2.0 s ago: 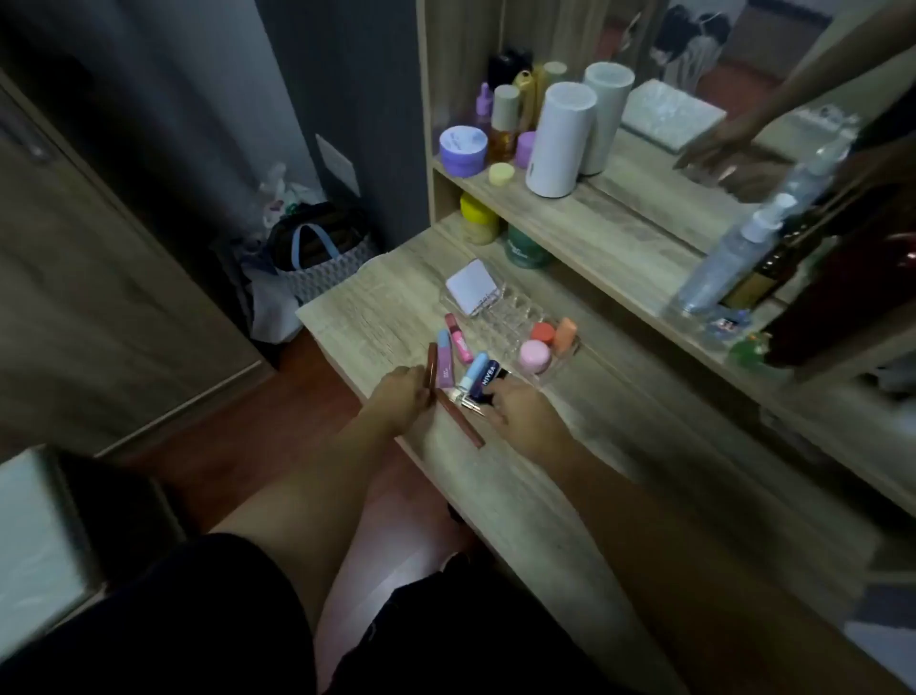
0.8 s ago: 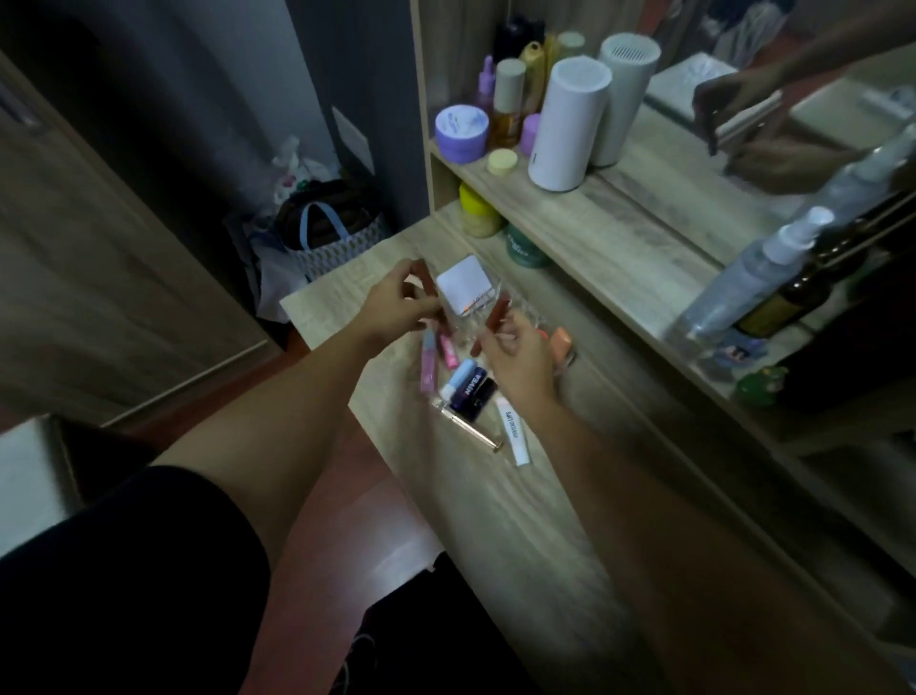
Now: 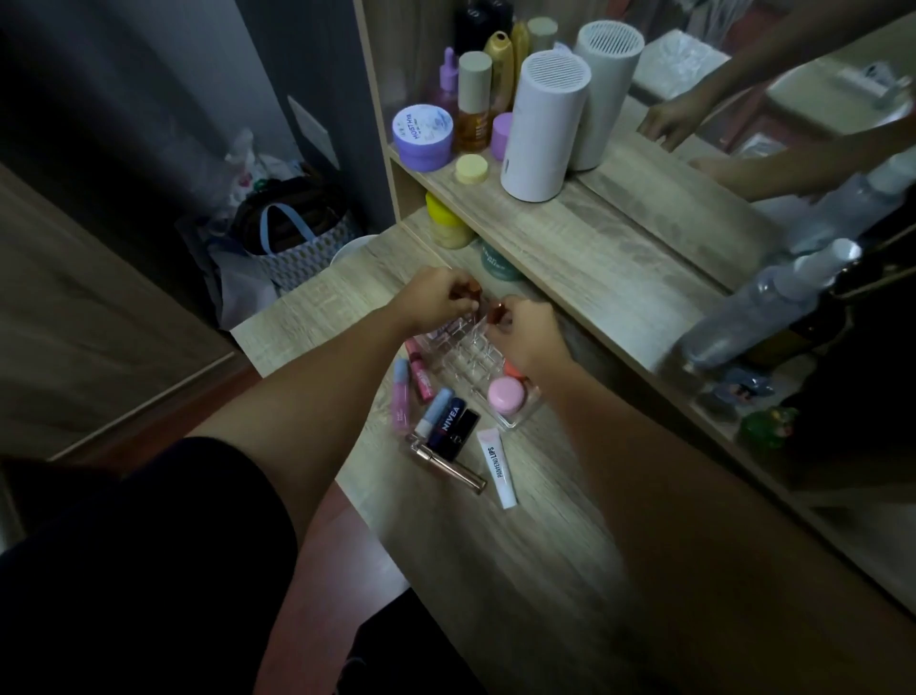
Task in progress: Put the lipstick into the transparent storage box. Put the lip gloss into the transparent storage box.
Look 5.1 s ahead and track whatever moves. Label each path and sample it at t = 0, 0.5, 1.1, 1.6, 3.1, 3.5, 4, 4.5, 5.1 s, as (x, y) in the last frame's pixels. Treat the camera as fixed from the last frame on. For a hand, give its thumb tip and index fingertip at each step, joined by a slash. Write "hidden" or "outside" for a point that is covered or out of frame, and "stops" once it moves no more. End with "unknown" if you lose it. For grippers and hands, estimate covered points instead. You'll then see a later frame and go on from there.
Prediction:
blue and pink lip gloss: (401, 394) (401, 394) (401, 394) (403, 393) (452, 304) (460, 316) stops
metallic gold lip gloss: (448, 466) (448, 466) (448, 466) (441, 470) (521, 323) (514, 326) stops
left hand: (472, 305)/(473, 295) (474, 306)/(479, 292) (410, 331)/(410, 323) (410, 396)/(383, 386) (450, 322)/(445, 310) (461, 331)/(449, 320) (467, 329)/(454, 316) (462, 331)/(452, 293) (416, 384)/(423, 371)
right hand: (493, 326)/(496, 320) (492, 320)/(498, 308) (496, 365)/(511, 350) (449, 483)/(456, 454) (510, 335)/(519, 338) (506, 337)/(517, 333) (504, 338)/(518, 319) (507, 340)/(524, 309) (498, 461)/(508, 446)

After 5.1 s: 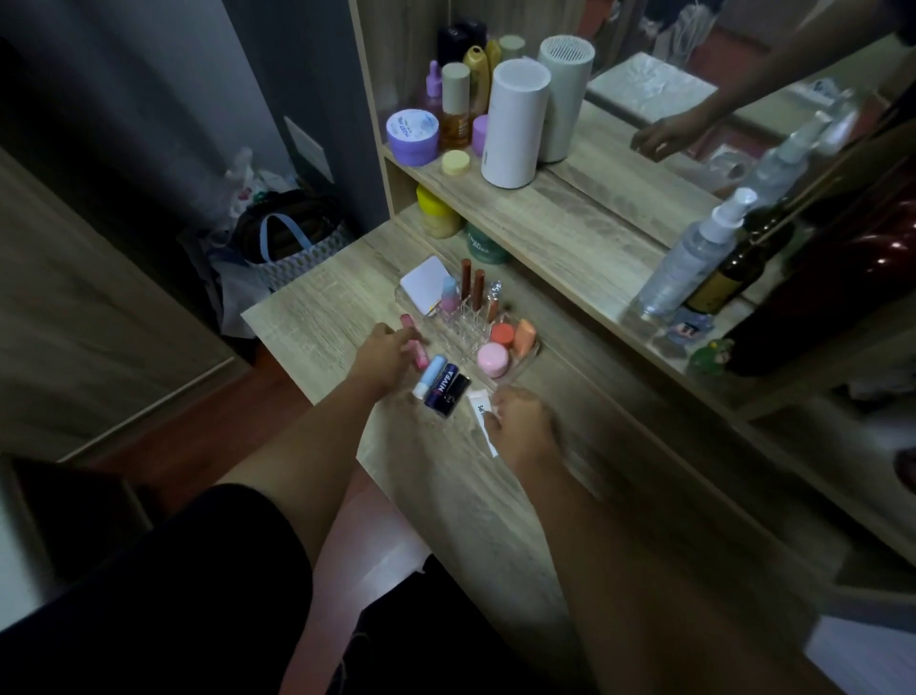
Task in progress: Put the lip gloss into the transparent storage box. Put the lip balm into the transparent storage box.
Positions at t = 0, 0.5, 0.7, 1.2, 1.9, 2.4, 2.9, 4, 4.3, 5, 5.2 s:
pink lip gloss: (415, 342) (403, 336) (392, 317) (448, 293) (458, 306) stops
white squeeze tube: (485, 421) (483, 407) (494, 375) (493, 317) (479, 319) (477, 318) stops
light blue lip balm: (429, 377) (429, 377) (429, 377) (429, 377) (429, 377) (429, 377) (429, 377) (402, 360) (400, 322) (428, 307) (433, 311)
dark blue Nivea lip balm: (441, 385) (441, 385) (441, 385) (441, 385) (441, 385) (441, 385) (441, 385) (436, 386) (458, 347) (452, 326) (452, 322)
left hand: (412, 353)/(418, 343) (405, 354)/(397, 346) (410, 336)/(389, 309) (451, 292)/(446, 275) (459, 297)/(466, 278) (461, 303)/(464, 288) (424, 318)/(421, 317) (398, 374)/(394, 356) (404, 339)/(400, 326) (428, 322)/(429, 305) (427, 322)/(428, 307)
right hand: (487, 415)/(496, 404) (479, 430)/(487, 417) (474, 391)/(491, 368) (490, 326)/(493, 326) (488, 324)/(488, 316) (482, 328)/(486, 321) (478, 353)/(482, 344) (431, 384)/(439, 351) (448, 350)/(464, 327) (453, 333)/(461, 303) (450, 332)/(457, 311)

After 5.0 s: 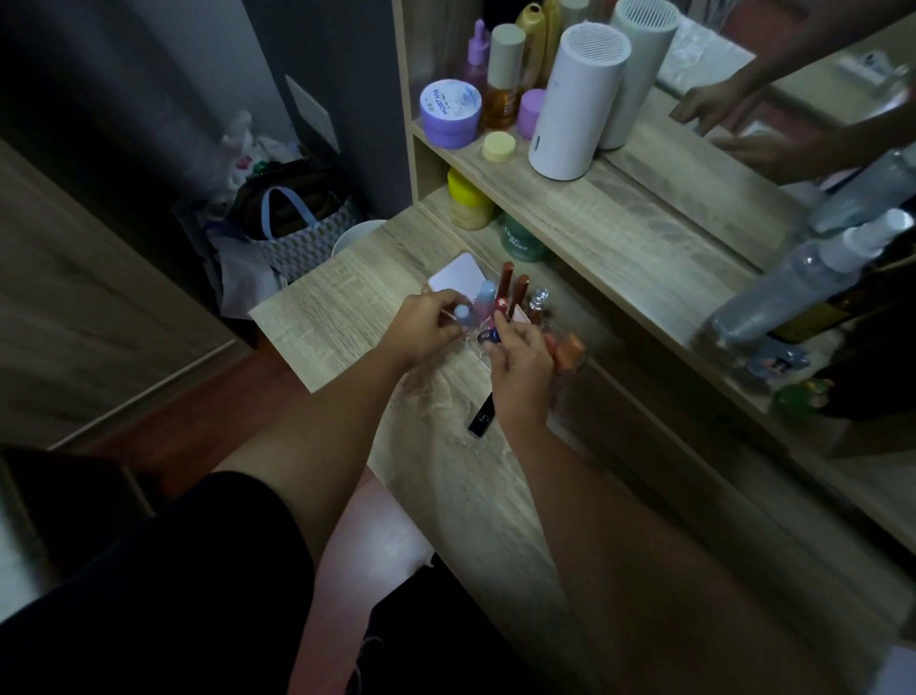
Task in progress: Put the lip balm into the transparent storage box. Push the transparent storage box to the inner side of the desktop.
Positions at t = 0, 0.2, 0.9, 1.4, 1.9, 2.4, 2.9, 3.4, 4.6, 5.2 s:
slim brown lipstick: (505, 279) (505, 279) (505, 279) (505, 279) (505, 279) (505, 279) (505, 279) (505, 279) (506, 276) (527, 301)
slim reddish-brown lipstick: (520, 291) (520, 291) (520, 291) (520, 291) (520, 291) (520, 291) (520, 291) (520, 291) (520, 291) (543, 317)
blue and pink lip gloss: (485, 298) (485, 298) (485, 298) (485, 298) (485, 298) (485, 298) (485, 298) (485, 298) (485, 297) (506, 324)
metallic gold lip gloss: (537, 305) (537, 305) (537, 305) (537, 305) (537, 305) (537, 305) (537, 305) (537, 305) (537, 308) (560, 335)
pink lip gloss: (501, 307) (501, 307) (501, 307) (501, 307) (501, 307) (501, 307) (501, 307) (501, 307) (502, 306) (523, 333)
white squeeze tube: (520, 317) (520, 317) (520, 317) (520, 317) (520, 317) (520, 317) (520, 317) (520, 317) (518, 322) (542, 351)
light blue lip balm: (461, 312) (466, 316) (468, 322) (468, 322) (468, 322) (468, 322) (468, 322) (468, 322) (470, 320) (488, 350)
dark blue Nivea lip balm: (490, 337) (489, 332) (482, 333) (482, 333) (482, 333) (482, 333) (482, 333) (482, 333) (485, 333) (504, 362)
black rectangular lipstick: (482, 416) (482, 416) (482, 416) (480, 417) (489, 380) (505, 342) (502, 347) (503, 347) (501, 346) (521, 377)
transparent storage box: (502, 325) (502, 325) (502, 325) (502, 325) (502, 325) (502, 325) (502, 325) (502, 325) (503, 327) (523, 358)
left hand: (461, 330)/(462, 311) (460, 329)/(460, 312) (453, 335)/(454, 312) (438, 387)/(423, 350) (439, 384)/(424, 347) (439, 384)/(424, 347) (438, 384)/(423, 348) (441, 384)/(424, 347) (429, 322)/(436, 281) (444, 347)/(455, 313)
right hand: (491, 345)/(501, 311) (487, 344)/(495, 320) (483, 362)/(491, 346) (471, 410)/(501, 401) (481, 385)/(507, 363) (492, 353)/(510, 331) (492, 361)/(509, 338) (493, 362)/(510, 347) (501, 387)/(565, 364) (522, 419)/(608, 385)

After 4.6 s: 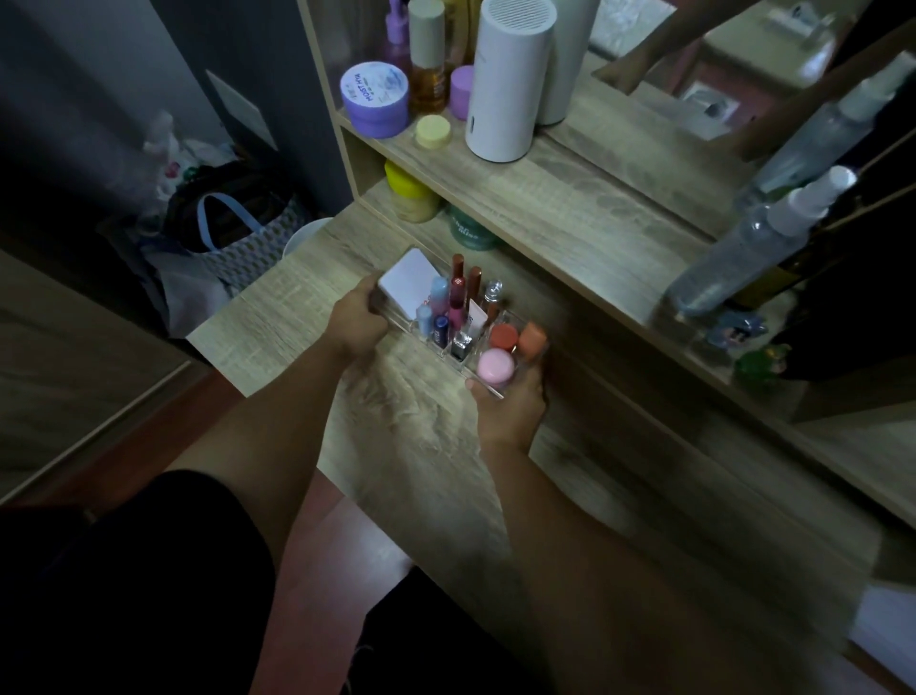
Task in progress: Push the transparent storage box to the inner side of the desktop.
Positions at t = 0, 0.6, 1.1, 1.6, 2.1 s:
slim brown lipstick: (458, 269) (482, 295) (586, 388) (714, 473) (745, 476)
slim reddish-brown lipstick: (474, 284) (500, 310) (604, 406) (732, 490) (760, 493)
blue and pink lip gloss: (438, 294) (462, 321) (562, 410) (683, 492) (712, 496)
metallic gold lip gloss: (492, 299) (519, 327) (626, 423) (757, 511) (787, 513)
pink lip gloss: (457, 301) (481, 328) (579, 421) (702, 506) (730, 507)
white squeeze tube: (475, 317) (503, 347) (613, 453) (747, 548) (776, 550)
light blue lip balm: (425, 320) (447, 349) (537, 438) (651, 516) (681, 519)
dark blue Nivea lip balm: (442, 331) (465, 360) (558, 454) (676, 537) (706, 538)
black rectangular lipstick: (461, 342) (485, 374) (579, 469) (697, 554) (725, 556)
transparent storage box: (459, 324) (482, 354) (575, 447) (692, 530) (720, 531)
left hand: (382, 326)/(386, 281) (401, 351)/(410, 314) (496, 434)/(493, 386) (612, 513)/(598, 450) (613, 500)/(620, 451)
right hand: (467, 385)/(529, 352) (491, 416)/(574, 370) (573, 501)/(668, 462) (685, 575)/(792, 543) (713, 578)/(821, 547)

